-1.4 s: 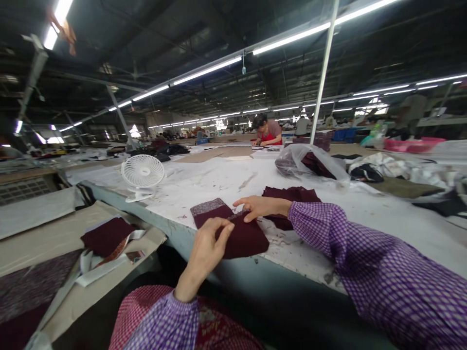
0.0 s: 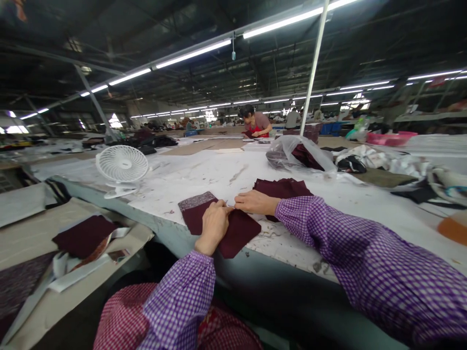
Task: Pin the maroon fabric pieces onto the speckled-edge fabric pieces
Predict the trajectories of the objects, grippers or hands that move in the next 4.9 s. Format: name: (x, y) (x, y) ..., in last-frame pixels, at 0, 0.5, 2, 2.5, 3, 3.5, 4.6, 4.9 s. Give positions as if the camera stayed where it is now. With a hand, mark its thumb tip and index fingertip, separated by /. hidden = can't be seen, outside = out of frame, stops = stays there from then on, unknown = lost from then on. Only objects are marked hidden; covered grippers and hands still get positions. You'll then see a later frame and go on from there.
maroon fabric piece with speckled edge: (237, 232) (237, 231) (234, 231) (232, 231) (230, 231) (233, 228) (284, 188) (284, 188)
maroon fabric piece with speckled edge: (196, 211) (196, 211) (196, 211) (196, 211) (196, 211) (196, 211) (203, 210) (205, 209)
left hand: (230, 210)/(234, 212) (229, 210)/(235, 211) (213, 218)/(218, 219) (205, 220)/(211, 220) (203, 221)/(209, 223) (206, 217)/(206, 217) unknown
right hand: (239, 208)/(239, 209) (238, 205)/(232, 208) (246, 211)/(233, 214) (236, 212)/(217, 217) (235, 210)/(213, 217) (227, 221)/(215, 211) (237, 184)/(237, 186) (210, 202)/(211, 205)

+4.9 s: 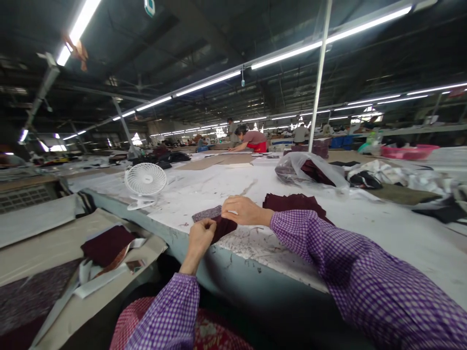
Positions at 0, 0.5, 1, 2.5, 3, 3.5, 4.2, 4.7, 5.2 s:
maroon fabric piece with speckled edge: (218, 223) (217, 222) hidden (249, 243) (248, 242) (249, 241) (249, 240) (244, 242) (239, 242)
left hand: (215, 224)/(218, 227) (205, 221)/(207, 222) unknown
right hand: (222, 216)/(222, 218) (227, 227)/(230, 225) (230, 228)/(227, 224) (252, 215)/(247, 216) (253, 217)/(248, 219) (250, 219)/(249, 221) (251, 220)/(245, 223) (257, 225)/(244, 225) (251, 225)/(234, 226)

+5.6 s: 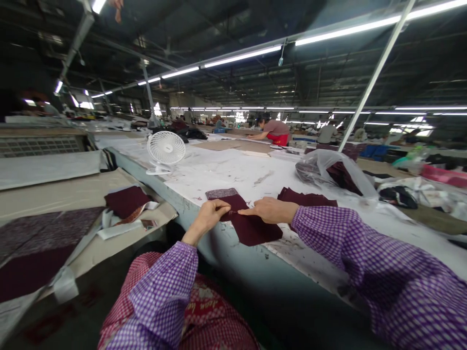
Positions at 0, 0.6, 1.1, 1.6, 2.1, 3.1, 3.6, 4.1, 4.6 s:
maroon fabric piece with speckled edge: (254, 227) (255, 229) (255, 225) (312, 202) stops
maroon fabric piece with speckled edge: (227, 197) (227, 197) (227, 197) (227, 197) (230, 202) (203, 189) (260, 217) (261, 234) (260, 235)
left hand: (229, 209)/(232, 208) (223, 209)/(228, 208) (228, 208)/(230, 206) (236, 212)/(237, 215) (224, 202)/(225, 205) (184, 194)/(183, 195) (252, 225)/(251, 229) (251, 211)/(250, 205) (252, 211)/(256, 215)
right hand: (261, 211)/(240, 211) (253, 211)/(233, 212) (254, 210)/(250, 209) (308, 192)/(301, 187) (236, 202)/(234, 205) (238, 199)/(234, 200) (257, 220)/(246, 198) (260, 218)/(246, 198) (268, 208)/(263, 210)

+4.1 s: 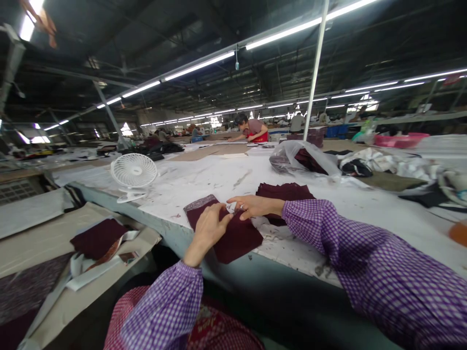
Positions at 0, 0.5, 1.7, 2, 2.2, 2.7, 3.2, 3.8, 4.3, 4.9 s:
maroon fabric piece with speckled edge: (238, 237) (239, 237) (240, 238) (240, 237) (239, 237) (236, 237) (234, 238) (231, 239) (230, 238) (239, 198)
left hand: (230, 215)/(229, 209) (234, 214)/(239, 216) (234, 215)/(242, 216) (236, 214)/(242, 216) (232, 215)/(239, 215) (226, 219)/(229, 223) (219, 221)/(222, 224) (211, 223)/(215, 226) (206, 219)/(212, 217) (218, 223)/(216, 218)
right hand: (242, 219)/(226, 203) (248, 207)/(245, 211) (244, 214)/(244, 214) (247, 208)/(242, 210) (244, 211)/(239, 213) (248, 213)/(241, 218) (243, 214)/(228, 220) (239, 214)/(218, 221) (231, 219)/(217, 216) (246, 186)/(245, 182)

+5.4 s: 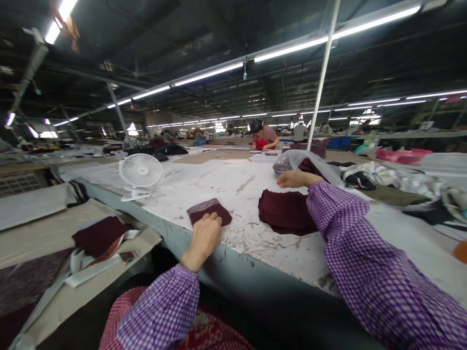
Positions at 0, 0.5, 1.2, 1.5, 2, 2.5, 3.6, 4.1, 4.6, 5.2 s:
maroon fabric piece with speckled edge: (209, 211) (211, 215) (207, 219) (237, 236) (239, 239) (240, 241) (239, 240) (239, 240) (235, 240) (234, 240)
left hand: (218, 224)/(221, 229) (200, 214)/(202, 215) (205, 228)/(205, 231) (234, 241)/(237, 245) (234, 221)/(237, 219) (234, 221)/(239, 218) (232, 220)/(239, 222) (230, 221)/(236, 224) (220, 223)/(223, 225) (213, 226)/(216, 228)

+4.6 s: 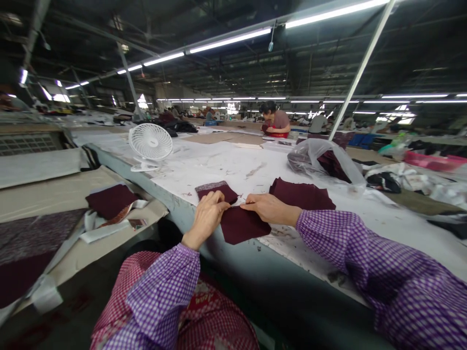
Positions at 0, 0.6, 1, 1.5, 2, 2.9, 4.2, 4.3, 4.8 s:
maroon fabric piece with speckled edge: (244, 224) (243, 223) (243, 222) (270, 199) (306, 191) stops
maroon fabric piece with speckled edge: (217, 191) (217, 191) (217, 191) (217, 191) (221, 190) (197, 178) (195, 221) (205, 217) (259, 192)
left hand: (228, 205)/(230, 207) (221, 206)/(223, 209) (214, 199)/(218, 200) (228, 207)/(222, 200) (219, 198)/(222, 200) (202, 185)/(199, 186) (188, 190)/(195, 190) unknown
right hand: (254, 208)/(241, 209) (245, 205)/(226, 208) (237, 207)/(221, 204) (266, 185)/(261, 182) (268, 174)/(263, 176) (231, 177)/(228, 172) (236, 186)/(233, 197) (242, 182)/(236, 199) (260, 168)/(246, 199)

